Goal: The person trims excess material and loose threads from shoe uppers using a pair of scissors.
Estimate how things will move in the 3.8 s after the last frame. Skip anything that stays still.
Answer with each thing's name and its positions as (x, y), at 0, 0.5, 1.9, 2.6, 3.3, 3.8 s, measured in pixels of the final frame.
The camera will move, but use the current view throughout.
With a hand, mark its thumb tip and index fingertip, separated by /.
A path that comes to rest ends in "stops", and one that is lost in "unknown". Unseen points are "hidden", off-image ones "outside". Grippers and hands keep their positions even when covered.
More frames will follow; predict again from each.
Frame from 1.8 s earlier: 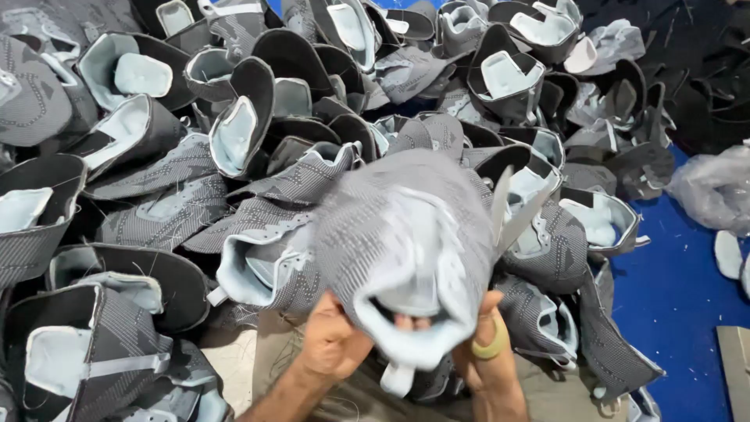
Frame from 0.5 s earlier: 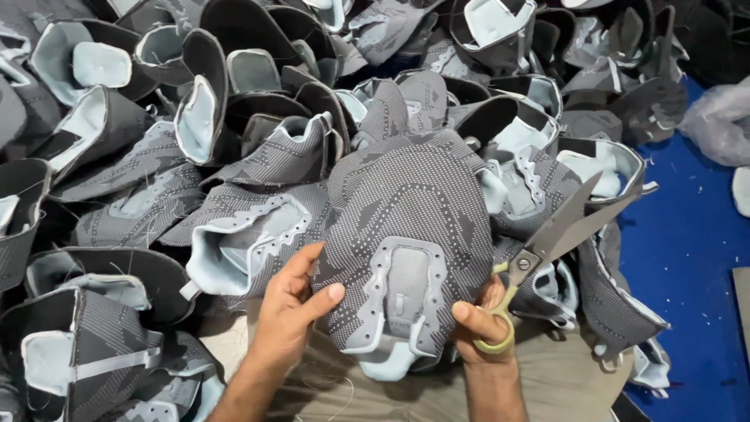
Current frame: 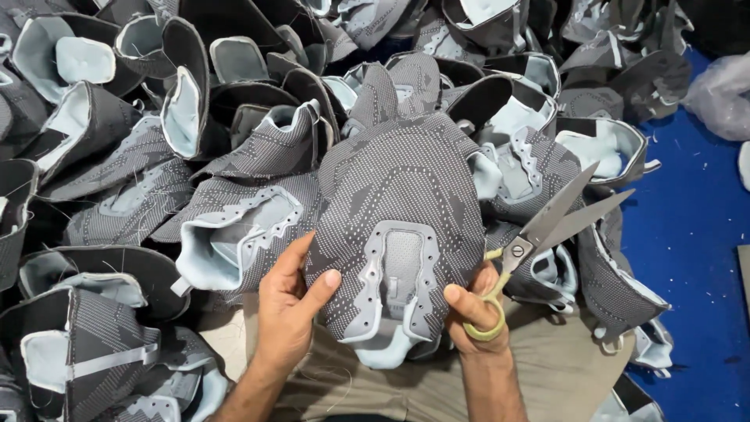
scissors with yellow handles: (518, 251) (510, 248) (506, 247) stops
left hand: (334, 275)/(325, 232) (337, 281)/(330, 237) (341, 284)/(336, 243) stops
right hand: (451, 291)/(452, 230) (447, 288)/(446, 236) (448, 291)/(443, 231) (448, 292)/(439, 237) (448, 292)/(439, 239) (448, 292)/(437, 243)

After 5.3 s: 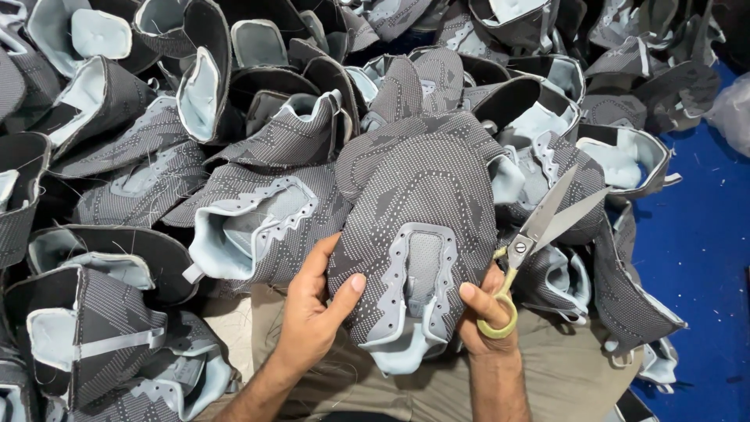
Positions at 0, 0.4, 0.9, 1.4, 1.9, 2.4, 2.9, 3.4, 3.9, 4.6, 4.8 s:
scissors with yellow handles: (520, 247) (518, 247) (521, 249) (509, 255) (488, 259) (503, 250) (475, 259) (425, 285) (308, 289) (353, 291) (289, 301)
grey knit shoe upper: (417, 246) (417, 246) (415, 244) (393, 250) (386, 244) (180, 160) hidden hidden hidden hidden hidden
grey knit shoe upper: (268, 223) (268, 223) (268, 223) (268, 223) (268, 223) (263, 223) (260, 223) (32, 131) (91, 217) (24, 206) outside
left hand: (359, 279)/(357, 236) (359, 280)/(357, 237) (357, 284)/(354, 246) (314, 275)/(335, 271) (314, 263)/(376, 263) (173, 275)/(180, 233) (259, 267)/(235, 250) (129, 223)/outside (173, 273)/(1, 278) (86, 253)/outside (65, 266)/outside
right hand: (464, 288)/(456, 234) (464, 288)/(455, 235) (462, 287)/(458, 234) (452, 290)/(450, 236) (423, 286)/(424, 248) (453, 276)/(448, 263) (428, 290)/(423, 281) (388, 325)/(390, 318) (364, 307)/(278, 343) (382, 331)/(344, 340) (331, 330)/(283, 344)

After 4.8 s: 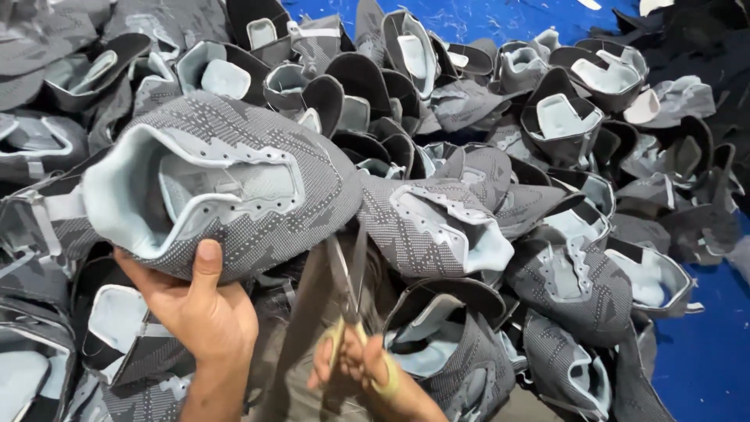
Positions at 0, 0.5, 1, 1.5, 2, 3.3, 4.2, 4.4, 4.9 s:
scissors with yellow handles: (352, 314) (362, 277) (430, 346) (441, 309) (412, 357) (388, 324) (417, 345) (416, 342) (410, 322)
grey knit shoe upper: (223, 188) (309, 227) (228, 204) (389, 239) (391, 245) (397, 245) (390, 242) (397, 247) (397, 244)
left hand: (217, 240)/(127, 211) (266, 288)/(295, 283) (247, 254)/(162, 202) (422, 315)/(409, 245) (370, 282)/(363, 268) (360, 248)/(356, 248) (360, 257)/(370, 232) (384, 255)/(387, 243) (367, 244)/(370, 238)
right hand: (388, 341)/(334, 355) (398, 302)/(335, 321) (420, 395)/(405, 393) (420, 339)/(422, 351) (420, 398)/(403, 414) (417, 347)/(391, 380) (436, 384)/(408, 402) (443, 373)/(407, 395) (421, 349)/(402, 374)

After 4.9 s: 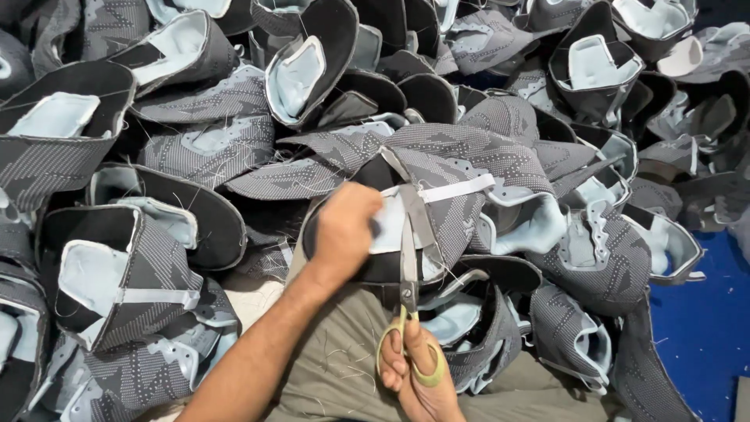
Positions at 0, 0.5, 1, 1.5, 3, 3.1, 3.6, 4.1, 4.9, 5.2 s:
scissors with yellow handles: (408, 294) (429, 319) (431, 313) (425, 301) (418, 293) (416, 292) (431, 332) (434, 337) (433, 326) (409, 364)
grey knit shoe upper: (404, 213) (402, 215) (404, 215) (398, 215) (400, 216) (399, 215) (402, 221) (354, 222) (374, 213) (367, 211)
left hand: (369, 208)/(373, 203) (410, 226)/(408, 216) (407, 231)/(406, 224) (404, 220)/(397, 213) (373, 214)/(378, 208) (374, 215)/(379, 208) (391, 219)/(370, 185) (336, 222)/(324, 192) (319, 293)/(331, 239) (354, 300)/(353, 255)
right hand: (418, 323)/(395, 347) (445, 362)/(413, 370) (446, 354)/(415, 364) (449, 334)/(416, 352) (455, 324)/(412, 350) (445, 322)/(413, 349) (435, 377)/(416, 383) (419, 376)/(412, 379) (434, 360)/(419, 377) (454, 404)/(404, 401)

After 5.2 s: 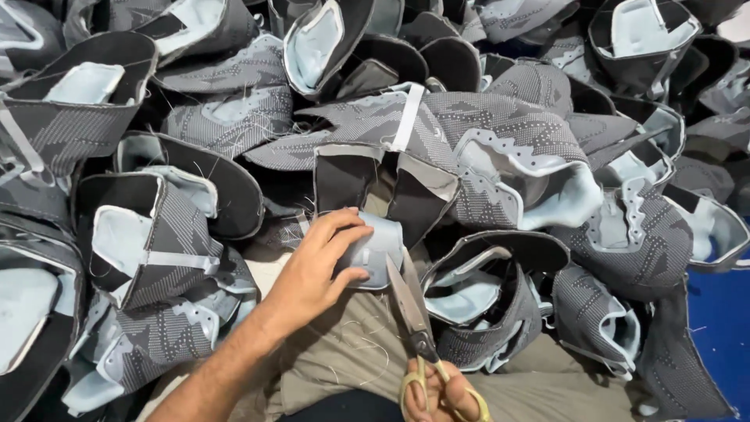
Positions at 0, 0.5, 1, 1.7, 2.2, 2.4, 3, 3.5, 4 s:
scissors with yellow handles: (422, 342) (423, 343) (412, 337) (419, 351) (408, 344) (403, 339) stops
left hand: (367, 277)/(366, 232) (372, 247)/(366, 242) (355, 245)/(356, 244) (351, 264)/(351, 256) (350, 258)/(350, 250) (349, 258)/(349, 250) (302, 208)/(298, 190) (286, 189)/(284, 184) (370, 193)/(367, 169)
right hand: (466, 384)/(416, 378) (472, 370)/(420, 389) (462, 357)/(419, 384) (470, 390)/(431, 401) (461, 378)/(418, 400) (445, 371)/(416, 392) (421, 370)/(415, 386) (418, 370)/(417, 391) (408, 369)/(411, 389)

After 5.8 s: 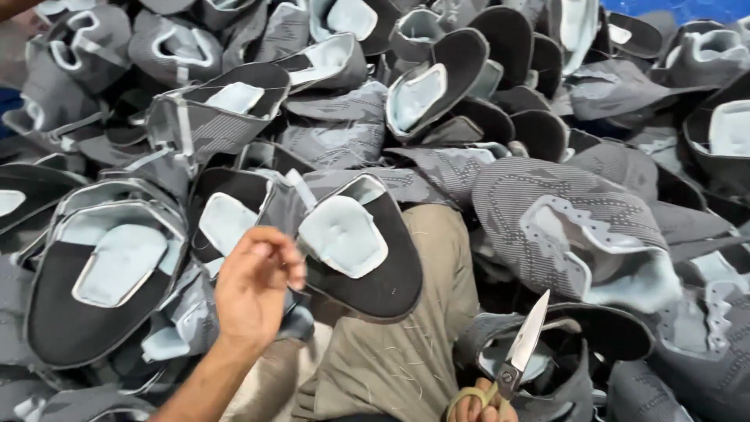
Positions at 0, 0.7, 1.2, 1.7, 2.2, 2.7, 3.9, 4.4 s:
scissors with yellow handles: hidden hidden (498, 355) (498, 365) (497, 341) (499, 332) (529, 396) (523, 393)
grey knit shoe upper: (352, 246) (367, 166) (474, 229) (480, 237) (479, 239) (474, 235) (466, 200) (477, 234)
left hand: (259, 247)/(279, 243) (365, 185)/(368, 202) (487, 261)/(474, 260) (498, 254)/(500, 250) (493, 249)/(499, 244) (480, 232)/(476, 236) (468, 324)/(474, 242) (458, 267)/(453, 240)

